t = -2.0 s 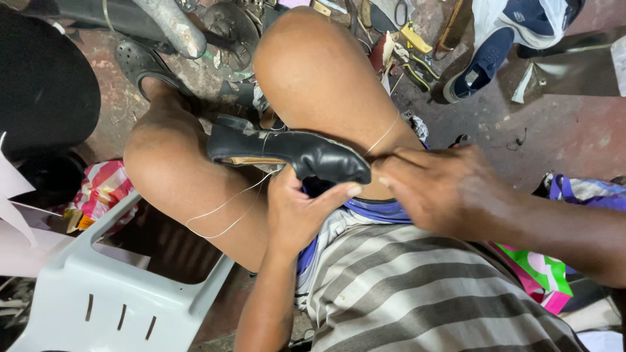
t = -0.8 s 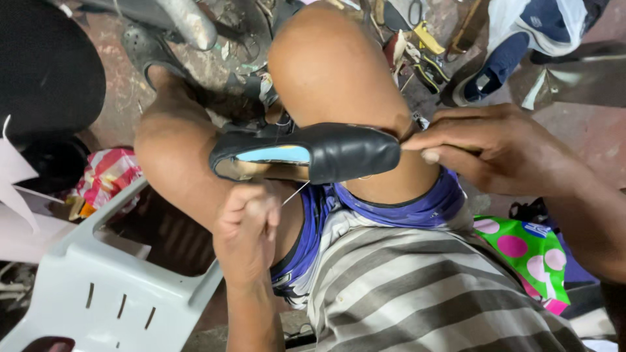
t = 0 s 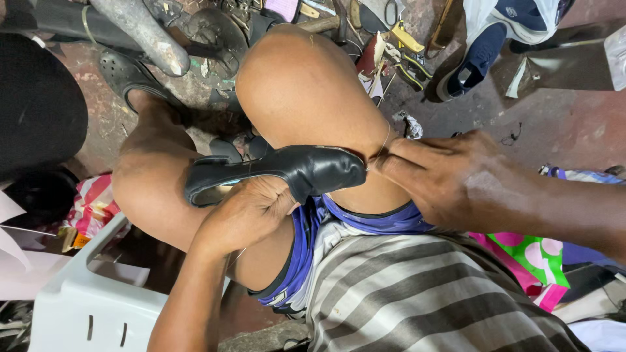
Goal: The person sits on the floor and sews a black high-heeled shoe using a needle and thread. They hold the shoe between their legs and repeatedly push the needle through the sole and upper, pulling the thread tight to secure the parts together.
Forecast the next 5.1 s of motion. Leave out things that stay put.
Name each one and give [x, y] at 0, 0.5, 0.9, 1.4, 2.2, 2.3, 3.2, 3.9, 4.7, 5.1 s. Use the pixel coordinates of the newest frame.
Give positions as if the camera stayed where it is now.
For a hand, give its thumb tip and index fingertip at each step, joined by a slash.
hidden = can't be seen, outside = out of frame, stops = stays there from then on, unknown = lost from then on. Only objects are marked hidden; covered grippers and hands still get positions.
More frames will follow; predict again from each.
black leather heeled shoe: [279, 172] [278, 169] [286, 178] [285, 178] [299, 183] [299, 181] [303, 187] [295, 195] [295, 184] [317, 175]
wooden-handled sewing awl: [379, 159] [373, 159] [388, 159] [407, 160] [393, 208] [418, 194] [416, 212] [404, 208] [393, 203] [416, 165]
white thread: [241, 254] [242, 248] [381, 146] [378, 150] [370, 149] [380, 194] [388, 224] [390, 221] [397, 193] [400, 178]
left hand: [295, 192]/[291, 204] [299, 190]/[288, 202] [299, 204]/[288, 211] [292, 200]/[289, 202] [378, 198]/[369, 199] [366, 203]/[359, 199] [411, 238]/[392, 156] [418, 235]/[376, 150] [311, 219]/[299, 200] [321, 213]/[313, 205]
right hand: [420, 175]/[379, 156] [391, 178]/[373, 163] [399, 184]/[393, 173] [385, 181]/[435, 154] [403, 226]/[412, 193] [404, 252]/[386, 187] [386, 218]/[386, 215] [455, 169]/[443, 138] [364, 238]/[356, 183] [383, 186]/[377, 146]

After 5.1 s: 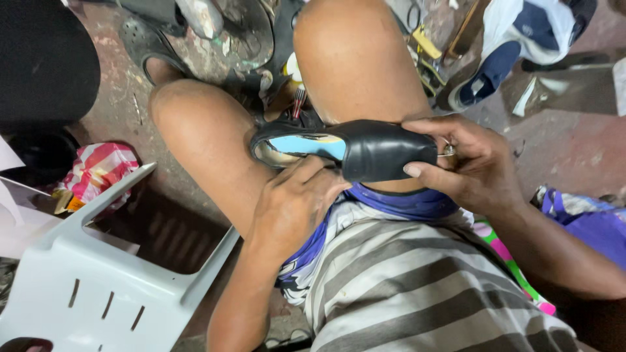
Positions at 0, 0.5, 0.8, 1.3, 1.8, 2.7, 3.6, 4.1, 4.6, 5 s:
black leather heeled shoe: [347, 150] [349, 140] [342, 149] [344, 145] [343, 142] [347, 142] [340, 148] [335, 154] [336, 152] [344, 148]
wooden-handled sewing awl: [447, 151] [450, 139] [443, 142] [444, 137] [442, 136] [447, 131] [452, 154] [424, 162] [504, 152] [437, 183]
white thread: [440, 154] [306, 174] [254, 193] [242, 192] [242, 187] [240, 190] [245, 188] [247, 192] [264, 181] [251, 188]
left hand: [348, 186]/[342, 177] [278, 188]/[245, 220] [178, 208]/[171, 215] [327, 158]/[317, 156] [328, 153]/[316, 148] [332, 151]/[320, 146] [319, 152]/[315, 146] [305, 168]/[295, 190] [335, 164]/[323, 162] [339, 165]/[316, 174]
right hand: [410, 170]/[410, 129] [406, 160]/[409, 118] [402, 165]/[405, 123] [403, 160]/[405, 118] [402, 160]/[403, 118] [409, 150]/[414, 117] [416, 190]/[423, 108] [381, 191]/[391, 139] [486, 161]/[479, 168] [404, 169]/[427, 175]

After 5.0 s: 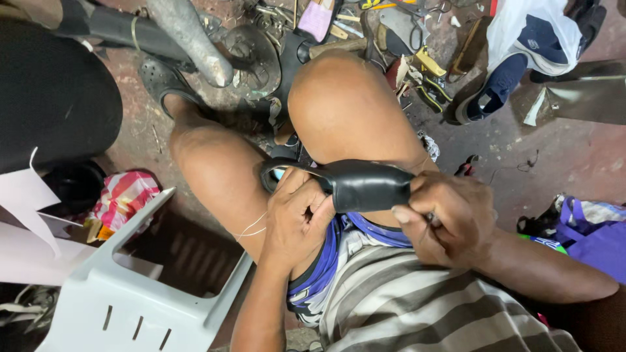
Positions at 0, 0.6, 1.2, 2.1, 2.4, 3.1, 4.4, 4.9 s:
black leather heeled shoe: [339, 183] [333, 190] [309, 198] [311, 179] [310, 168] [308, 169] [347, 166] [330, 187]
wooden-handled sewing awl: [429, 217] [458, 201] [365, 254] [404, 207] [411, 202] [392, 197] [484, 155] [428, 183]
white thread: [253, 227] [420, 212] [425, 192] [425, 192] [425, 192] [425, 192] [308, 245] [248, 252]
left hand: [337, 197]/[315, 206] [349, 235]/[346, 195] [300, 245]/[303, 192] [367, 225]/[354, 200] [376, 213]/[363, 200] [379, 203]/[368, 194] [302, 250]/[300, 249] [338, 199]/[332, 202]
right hand: [397, 204]/[419, 209] [469, 195]/[441, 201] [372, 266]/[337, 256] [415, 233]/[388, 213] [424, 229]/[395, 206] [403, 213]/[394, 197] [459, 163]/[438, 153] [469, 188]/[426, 176]

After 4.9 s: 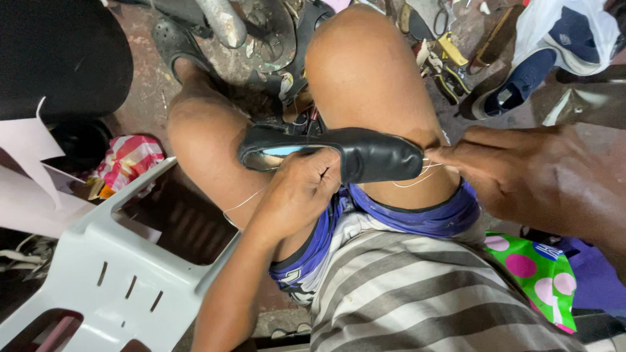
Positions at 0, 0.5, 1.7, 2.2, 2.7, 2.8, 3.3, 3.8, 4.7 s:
black leather heeled shoe: [335, 154] [322, 150] [326, 152] [341, 157] [334, 149] [333, 142] [348, 162] [347, 166] [334, 159]
wooden-handled sewing awl: [435, 160] [417, 161] [473, 153] [480, 175] [426, 210] [430, 205] [510, 188] [481, 198] [437, 213]
white thread: [245, 201] [412, 176] [450, 154] [460, 176] [424, 182] [427, 183] [466, 206] [492, 168] [467, 200]
left hand: [341, 166]/[335, 169] [336, 170]/[331, 177] [332, 169]/[333, 174] [437, 195]/[438, 172] [395, 168]/[391, 165] [401, 174]/[392, 148] [452, 227]/[466, 158] [456, 245]/[446, 145] [419, 202]/[442, 164]
right hand: [477, 168]/[434, 152] [445, 169]/[424, 149] [433, 173]/[492, 159] [449, 188]/[494, 179] [394, 222]/[400, 196] [400, 217]/[407, 209] [468, 210]/[462, 205] [538, 120]/[538, 110] [404, 242]/[412, 182]

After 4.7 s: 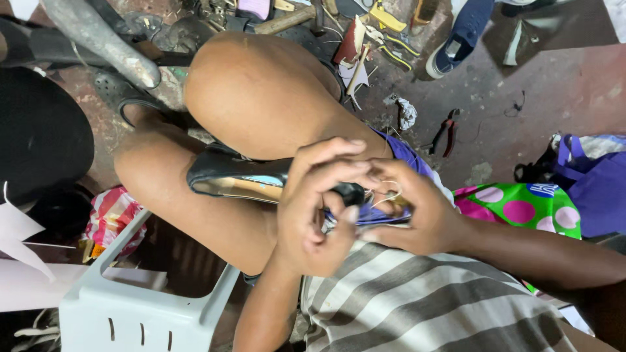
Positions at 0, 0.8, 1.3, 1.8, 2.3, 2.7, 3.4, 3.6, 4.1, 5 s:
black leather heeled shoe: [269, 179] [290, 144] [283, 150] [281, 155] [280, 155] [279, 154] [272, 171] [272, 163] [269, 178] [267, 199]
wooden-handled sewing awl: [393, 198] [395, 116] [392, 119] [381, 124] [385, 128] [379, 126] [375, 154] [373, 162] [357, 170] [371, 181]
white thread: [387, 191] [383, 133] [276, 208] [243, 191] [197, 219] [205, 214] [193, 211] [251, 194] [189, 231] [340, 207]
left hand: [353, 200]/[357, 160] [289, 186]/[278, 176] [273, 212]/[240, 239] [202, 209]/[189, 211] [267, 169]/[250, 169] [266, 169]/[252, 168] [265, 177]/[249, 199] [242, 185]/[230, 204] [275, 195]/[258, 209] [277, 242]/[281, 206]
right hand: [369, 234]/[361, 174] [367, 144]/[353, 115] [361, 154]/[347, 120] [355, 158]/[342, 124] [357, 158]/[343, 124] [354, 159]/[338, 124] [357, 226]/[343, 126] [337, 190]/[335, 146] [332, 194]/[362, 173] [364, 188]/[343, 176]

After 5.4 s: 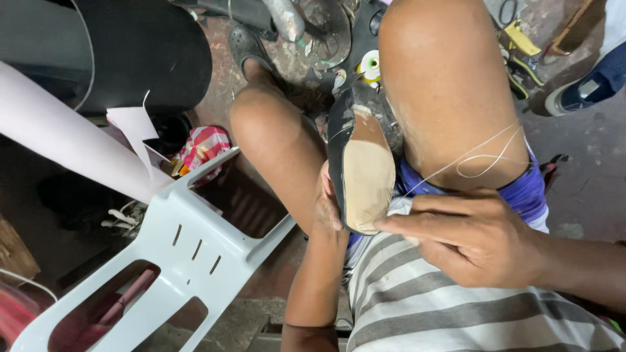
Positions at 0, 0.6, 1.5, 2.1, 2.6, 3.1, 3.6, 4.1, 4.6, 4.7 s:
black leather heeled shoe: [360, 161] [360, 155] [355, 132] [373, 133] [379, 156] [395, 143] [374, 142] [368, 141] stops
wooden-handled sewing awl: [416, 216] [413, 220] [444, 172] [463, 161] [531, 160] [546, 151] [483, 161] [463, 163] [470, 164] [464, 168]
white thread: [474, 161] [474, 161] [474, 161] [474, 161] [474, 190] [375, 180] [467, 191] [452, 197] stops
left hand: [349, 185]/[359, 157] [352, 188]/[359, 156] [418, 183]/[408, 167] [373, 161]/[370, 154] [292, 200]/[285, 189] [351, 184]/[351, 184] [384, 163]/[379, 166] [380, 164]/[374, 169] [376, 169]/[365, 170] [373, 170]/[365, 173]
right hand: [422, 237]/[393, 219] [421, 231]/[383, 210] [457, 202]/[433, 170] [486, 184]/[464, 165] [503, 170]/[485, 162] [518, 165]/[498, 155] [507, 168]/[483, 155] [480, 175]/[469, 164] [484, 182]/[476, 161] [486, 180]/[480, 162]

